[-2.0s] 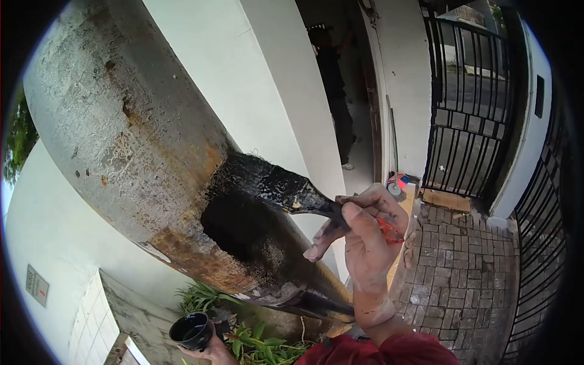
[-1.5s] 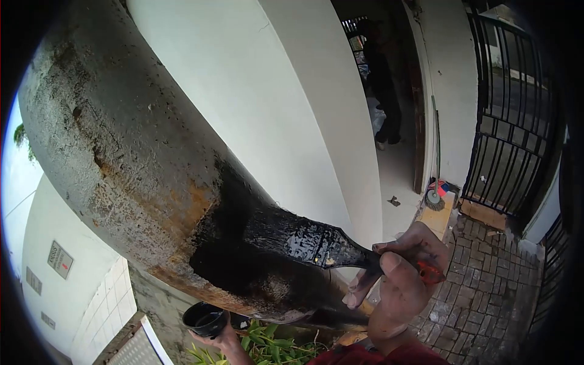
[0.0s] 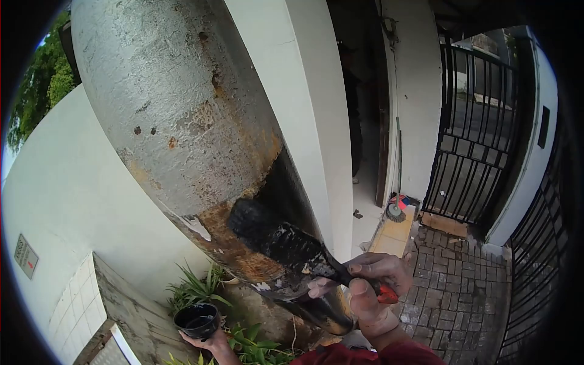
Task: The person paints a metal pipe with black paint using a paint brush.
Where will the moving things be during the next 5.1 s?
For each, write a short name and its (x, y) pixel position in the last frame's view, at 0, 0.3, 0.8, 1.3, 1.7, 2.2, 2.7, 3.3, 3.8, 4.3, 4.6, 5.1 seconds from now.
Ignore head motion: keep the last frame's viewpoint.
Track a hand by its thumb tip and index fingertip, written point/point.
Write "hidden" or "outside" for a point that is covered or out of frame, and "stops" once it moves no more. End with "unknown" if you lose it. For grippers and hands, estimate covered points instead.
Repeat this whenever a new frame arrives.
paint brush with red-tipped handle: (306, 255) (323, 224) (264, 287) (321, 261) (312, 271) (351, 263) (365, 266) (347, 256) (382, 273) (368, 247) (357, 222) (346, 195)
black plastic paint cup: (197, 321) (198, 328) (201, 337) (194, 341) (197, 338) (199, 331) (205, 322) (212, 309) (203, 312) hidden hidden hidden
left hand: (180, 333)/(184, 315) (182, 339)/(186, 322) (185, 349)/(186, 332) (181, 354)/(181, 337) (182, 351)/(183, 333) (182, 343)/(183, 325) (186, 335)/(190, 317) (193, 319)/(197, 302) (185, 322)/(188, 307) unknown
right hand: (347, 272)/(354, 262) (339, 272)/(348, 262) (305, 310)/(313, 302) (353, 291)/(358, 285) (327, 303)/(346, 295) (370, 271)/(382, 280) (391, 284)/(390, 285) (374, 260)/(383, 271) (401, 270)/(402, 280) (387, 236)/(384, 243) (374, 208)/(369, 217) (356, 182)/(354, 187)

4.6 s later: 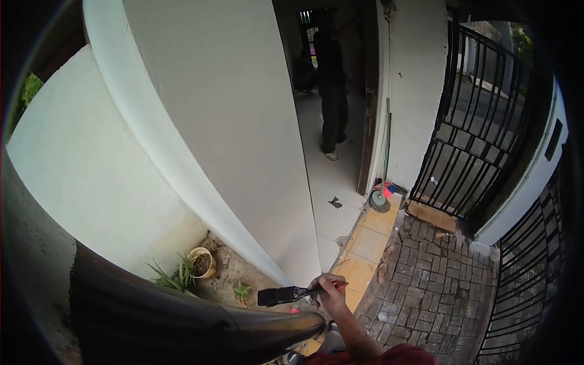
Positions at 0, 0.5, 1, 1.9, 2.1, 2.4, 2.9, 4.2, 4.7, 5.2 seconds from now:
paint brush with red-tipped handle: (295, 293) (279, 258) (272, 252) (273, 254) (273, 256) (272, 260) (281, 293) outside outside outside
left hand: (167, 344)/(161, 330) (182, 352)/(172, 340) (180, 352)/(169, 339) (180, 359)/(168, 342) (183, 361)/(171, 343) outside/(172, 347) outside/(158, 348) (144, 357)/(148, 341) (145, 361)/(148, 346) (145, 362)/(148, 346)
right hand: (323, 276)/(314, 285) (300, 234)/(296, 242) (289, 226)/(284, 236) (286, 229)/(281, 238) (286, 231)/(281, 238) (289, 233)/(284, 245) (317, 262)/(304, 277) outside outside outside

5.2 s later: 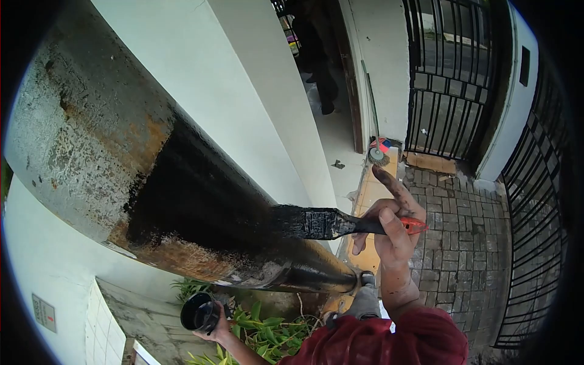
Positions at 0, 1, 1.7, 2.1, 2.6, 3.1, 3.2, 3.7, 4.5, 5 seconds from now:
paint brush with red-tipped handle: (334, 224) (322, 224) (322, 222) (322, 219) (319, 219) (307, 228) (324, 241) (319, 220) (292, 134) (306, 169)
black plastic paint cup: (200, 313) (203, 317) (203, 312) (209, 320) (208, 331) (203, 330) (202, 330) (201, 325) (201, 318) (206, 319)
left hand: (190, 327)/(192, 308) (190, 321)/(194, 303) (189, 310)/(194, 290) (197, 328)/(200, 308) (197, 347)/(197, 328) (194, 348)/(192, 328) (194, 348)/(192, 328) unknown
right hand: (384, 209)/(364, 180) (353, 225)/(362, 223) (348, 225)/(361, 216) (354, 218)/(361, 209) (433, 206)/(402, 189) (453, 188)/(418, 207) (457, 190)/(424, 215) (444, 161)/(418, 184) (428, 61)/(414, 77) (418, 102)/(398, 124)

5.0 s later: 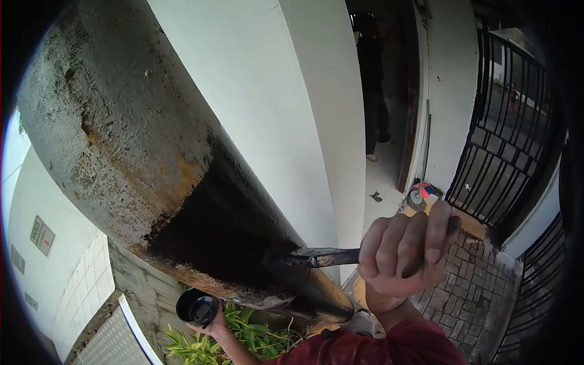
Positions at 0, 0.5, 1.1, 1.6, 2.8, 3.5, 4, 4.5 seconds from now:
paint brush with red-tipped handle: (332, 257) (377, 271) (353, 288) (247, 320) (363, 206) (307, 308) (194, 333) outside
black plastic paint cup: (197, 308) (197, 294) (183, 286) (189, 294) (183, 289) (181, 284) (176, 284) (167, 296)
left hand: (185, 321)/(189, 301) (182, 305)/(187, 289) (171, 300)/(174, 283) (175, 307)/(180, 290) (173, 297)/(176, 281) (166, 292)/(176, 279) (162, 291)/(171, 277) (155, 305)/(162, 292)
right hand: (470, 227)/(439, 247) (490, 258)/(463, 276) (384, 291)/(368, 267) unknown

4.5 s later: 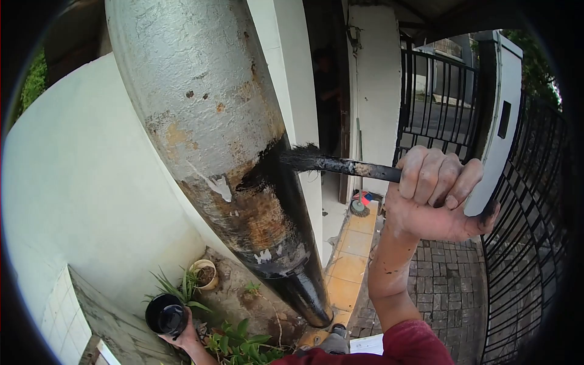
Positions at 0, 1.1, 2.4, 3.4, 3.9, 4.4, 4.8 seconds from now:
paint brush with red-tipped handle: (363, 170) (330, 173) (349, 148) (354, 120) (370, 164) (374, 196) (266, 205)
black plastic paint cup: (166, 316) (175, 324) (202, 312) (202, 306) (203, 320) (197, 314) (204, 321)
left hand: (156, 329)/(160, 313) (162, 336)/(167, 320) (187, 325)/(194, 306) (192, 322)/(193, 301) (196, 341)/(192, 318) (185, 331)/(186, 312) (188, 332)/(194, 315)
right hand: (500, 215)/(453, 203) (481, 224)/(429, 211) (463, 174)/(422, 173) (438, 125)/(412, 124) (428, 157)/(417, 159) (468, 228)/(443, 219) (382, 305)/(352, 266)

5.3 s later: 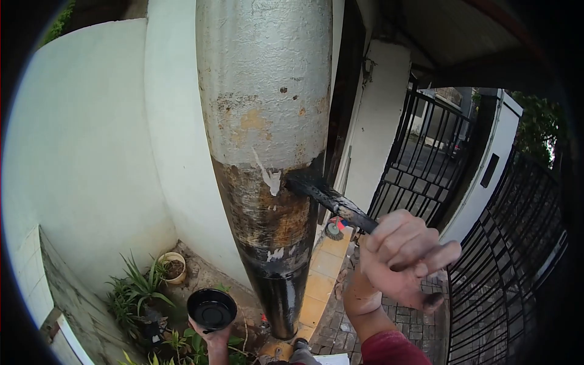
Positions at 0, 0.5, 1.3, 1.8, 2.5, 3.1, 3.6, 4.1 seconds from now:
paint brush with red-tipped handle: (347, 212) (344, 214) (338, 215) (345, 212) (346, 234) (341, 225) (353, 228) (380, 209)
black plastic paint cup: (212, 310) (210, 315) (217, 317) (215, 318) (210, 320) (217, 320) (226, 316) (217, 316)
left hand: (189, 314)/(204, 298) (188, 319)/(203, 303) (195, 320)/(210, 306) (192, 322)/(208, 306) (187, 323)/(201, 307) (194, 324)/(210, 309) (204, 318)/(221, 304) (194, 319)/(210, 304)
right hand: (431, 300)/(436, 284) (425, 316)/(403, 277) (404, 314)/(403, 276) (396, 276)/(396, 242) (402, 352)/(401, 304) (399, 300)/(397, 270) (423, 287)/(411, 261) (471, 214)/(450, 203)

